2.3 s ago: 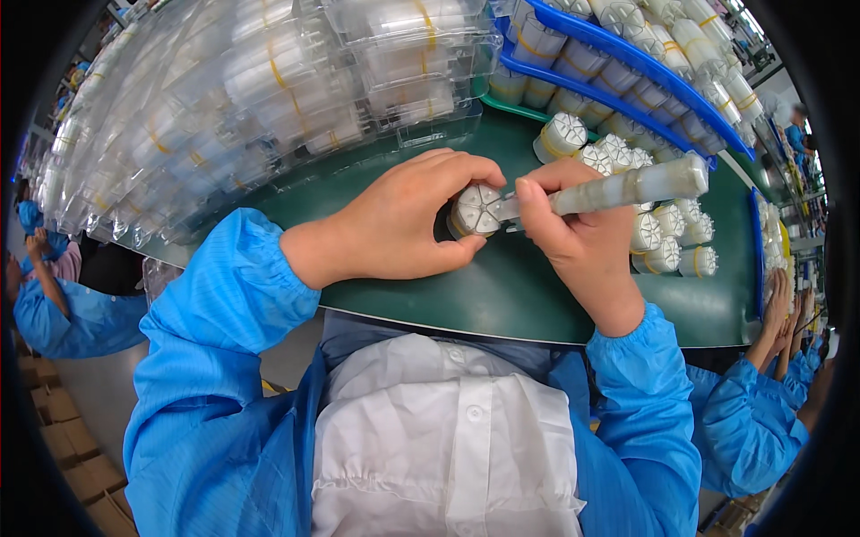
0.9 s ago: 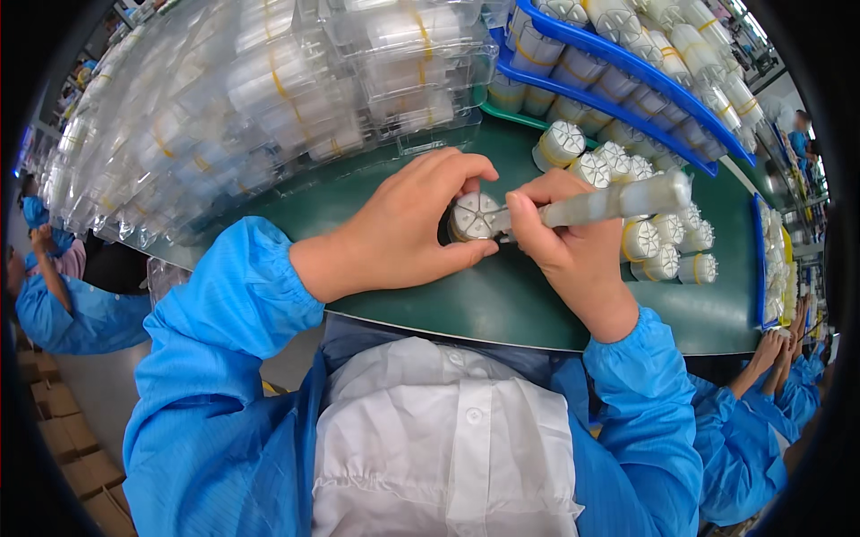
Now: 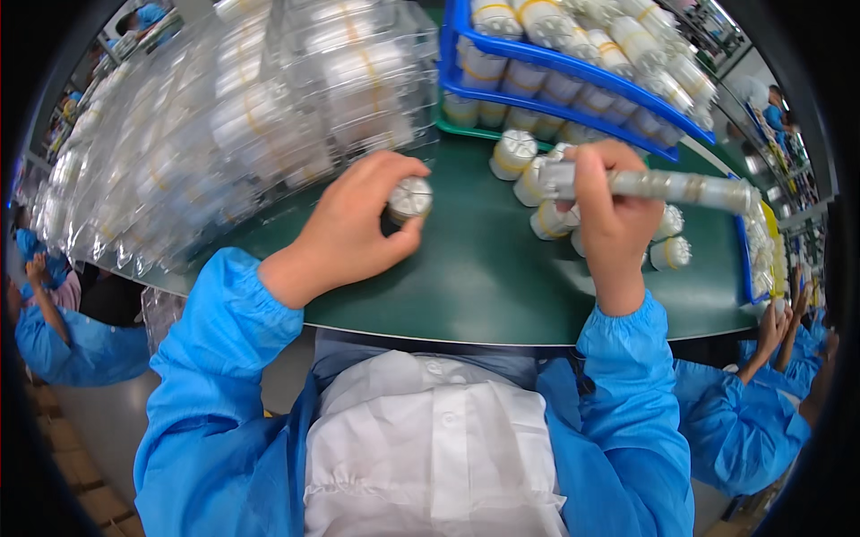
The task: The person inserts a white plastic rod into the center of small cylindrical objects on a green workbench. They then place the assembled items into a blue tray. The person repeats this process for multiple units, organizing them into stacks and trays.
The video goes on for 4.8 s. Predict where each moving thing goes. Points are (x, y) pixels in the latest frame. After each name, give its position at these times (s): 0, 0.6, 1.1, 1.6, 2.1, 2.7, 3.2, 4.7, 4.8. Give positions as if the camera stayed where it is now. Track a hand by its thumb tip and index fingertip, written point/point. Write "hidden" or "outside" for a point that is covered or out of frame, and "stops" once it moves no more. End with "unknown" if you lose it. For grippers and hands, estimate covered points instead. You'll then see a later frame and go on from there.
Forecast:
translucent rod-shaped hand tool: (645, 185) (671, 181) (670, 186) (580, 205) (590, 222) (590, 215) (580, 219) (573, 230) (551, 238)
white cylindrical bundle with yellow band: (552, 219) (552, 219) (562, 220) (464, 249) (471, 250) (469, 253) (470, 253) (368, 235) (370, 227)
left hand: (409, 222)/(423, 173) (558, 236)/(568, 186) (565, 246)/(567, 200) (478, 274)/(471, 223) (475, 267)/(482, 218) (470, 271)/(475, 221) (463, 270)/(472, 215) (390, 261)/(380, 199) (395, 233)/(372, 160)
right hand: (566, 157)/(565, 167) (602, 141)/(598, 147) (609, 146)/(607, 152) (503, 215)/(513, 222) (507, 220)/(518, 229) (506, 217)/(516, 229) (502, 221)/(511, 231) (501, 223)/(515, 232) (483, 240)/(501, 243)

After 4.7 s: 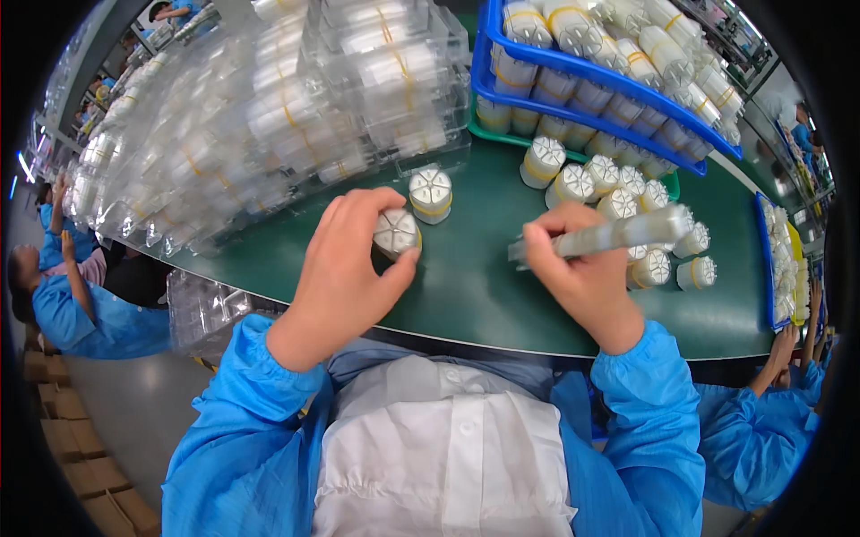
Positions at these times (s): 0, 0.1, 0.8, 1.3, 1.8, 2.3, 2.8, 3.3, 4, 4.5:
translucent rod-shaped hand tool: (598, 238) (576, 246) (564, 258) (548, 287) (524, 296) (617, 223) (601, 227) (605, 229) (618, 226) (608, 226)
white cylindrical bundle with yellow band: (430, 195) (430, 195) outside hidden hidden hidden hidden hidden hidden hidden
white cylindrical bundle with yellow band: (543, 161) (543, 161) (543, 161) (543, 161) (546, 156) (490, 245) stops
left hand: (416, 259)/(409, 197) (423, 233)/(403, 159) outside outside (545, 176)/(552, 132) (488, 273)/(501, 219) (496, 274)/(498, 219) (490, 266)/(509, 214) (485, 265)/(501, 200) (482, 263)/(502, 195)
right hand: (527, 227)/(541, 237) (509, 244)/(526, 247) (505, 253)/(524, 254) (500, 268)/(523, 271) (483, 279)/(511, 280) (536, 212)/(548, 223) (525, 221)/(536, 233) (525, 222)/(537, 232) (535, 216)/(546, 226) (531, 217)/(541, 228)

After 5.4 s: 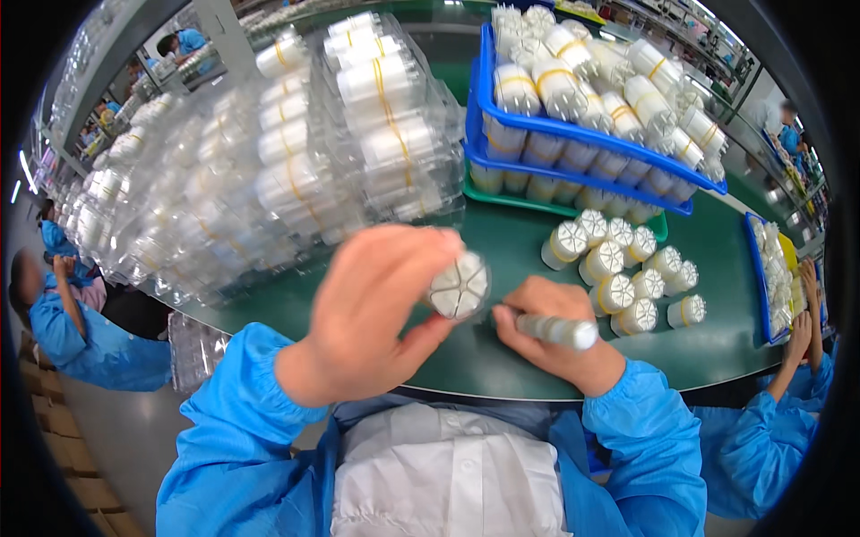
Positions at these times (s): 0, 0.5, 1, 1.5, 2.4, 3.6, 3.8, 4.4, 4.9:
translucent rod-shaped hand tool: (548, 329) (498, 363) (596, 335) (589, 270) (603, 267) (598, 271) (595, 269) (621, 399) (647, 360)
white cylindrical bundle with yellow band: (564, 244) (564, 244) (520, 257) (492, 298) (493, 296) (494, 297) (492, 297) (484, 282) (477, 269)
white cylindrical bundle with yellow band: (613, 294) (613, 294) (613, 294) (613, 294) (613, 294) (613, 294) (613, 294) (613, 294) (608, 313)
left hand: (439, 295)/(444, 228) (506, 200)/(516, 186) (520, 282)/(524, 234) (492, 319)/(504, 271) (490, 319)/(502, 257) (490, 322)/(509, 256) (499, 323)/(507, 263) (519, 320)/(550, 286) (593, 328)/(628, 284)
right hand: (498, 311)/(517, 311) (474, 342)/(498, 339) (503, 315)/(523, 312) (518, 273)/(531, 280) (534, 263)/(542, 274) (530, 268)/(538, 278) (524, 271)/(533, 280) (567, 367)/(580, 368) (600, 353)/(603, 359)

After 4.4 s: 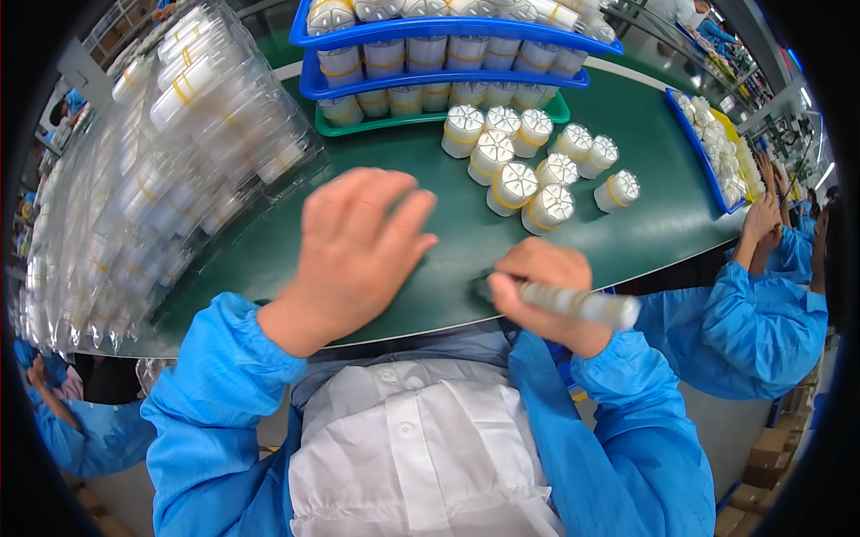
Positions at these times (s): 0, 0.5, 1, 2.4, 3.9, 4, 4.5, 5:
translucent rod-shaped hand tool: (564, 301) (583, 251) (532, 178) (521, 188) (518, 217) (514, 214) (503, 228) (500, 239)
white cylindrical bundle with yellow band: (356, 214) (343, 202) (343, 202) (343, 202) (343, 202) (343, 202) (98, 70) hidden
white cylindrical bundle with yellow band: (511, 188) (513, 208) (412, 250) (413, 252) (315, 247) hidden hidden hidden
left hand: (414, 243)/(426, 194) (503, 230)/(525, 168) (429, 273)/(417, 190) (423, 279)/(413, 210) (336, 256)/(312, 182) (357, 232)/(332, 165) (105, 85)/(92, 72) (140, 28)/(128, 37)
right hand: (489, 281)/(503, 277) (523, 256)/(531, 261) (446, 193)/(460, 204) (438, 209)/(454, 217) (438, 219)/(454, 225) (443, 216)/(459, 224) (438, 229)/(452, 232) (438, 236)/(454, 236)

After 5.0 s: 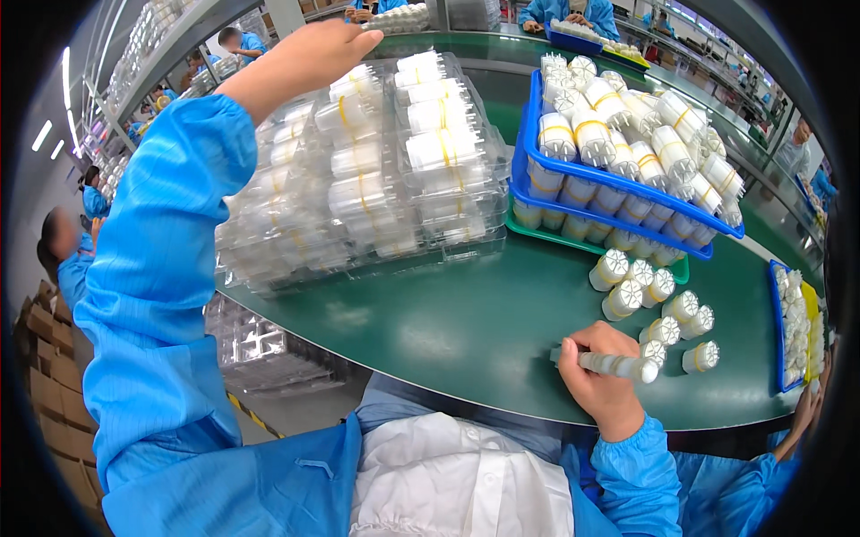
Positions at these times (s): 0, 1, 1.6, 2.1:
translucent rod-shaped hand tool: (605, 364) (664, 421) (662, 353) (628, 312)
white cylindrical bundle with yellow band: (622, 299) (631, 299) (553, 328) (535, 338)
left hand: (384, 44)/(362, 40) (622, 320)/(631, 283) (549, 348)/(566, 311) (539, 357)/(549, 314)
right hand: (562, 345)/(574, 349) (624, 395)/(629, 400) (620, 348)/(623, 355) (564, 308)/(570, 320)

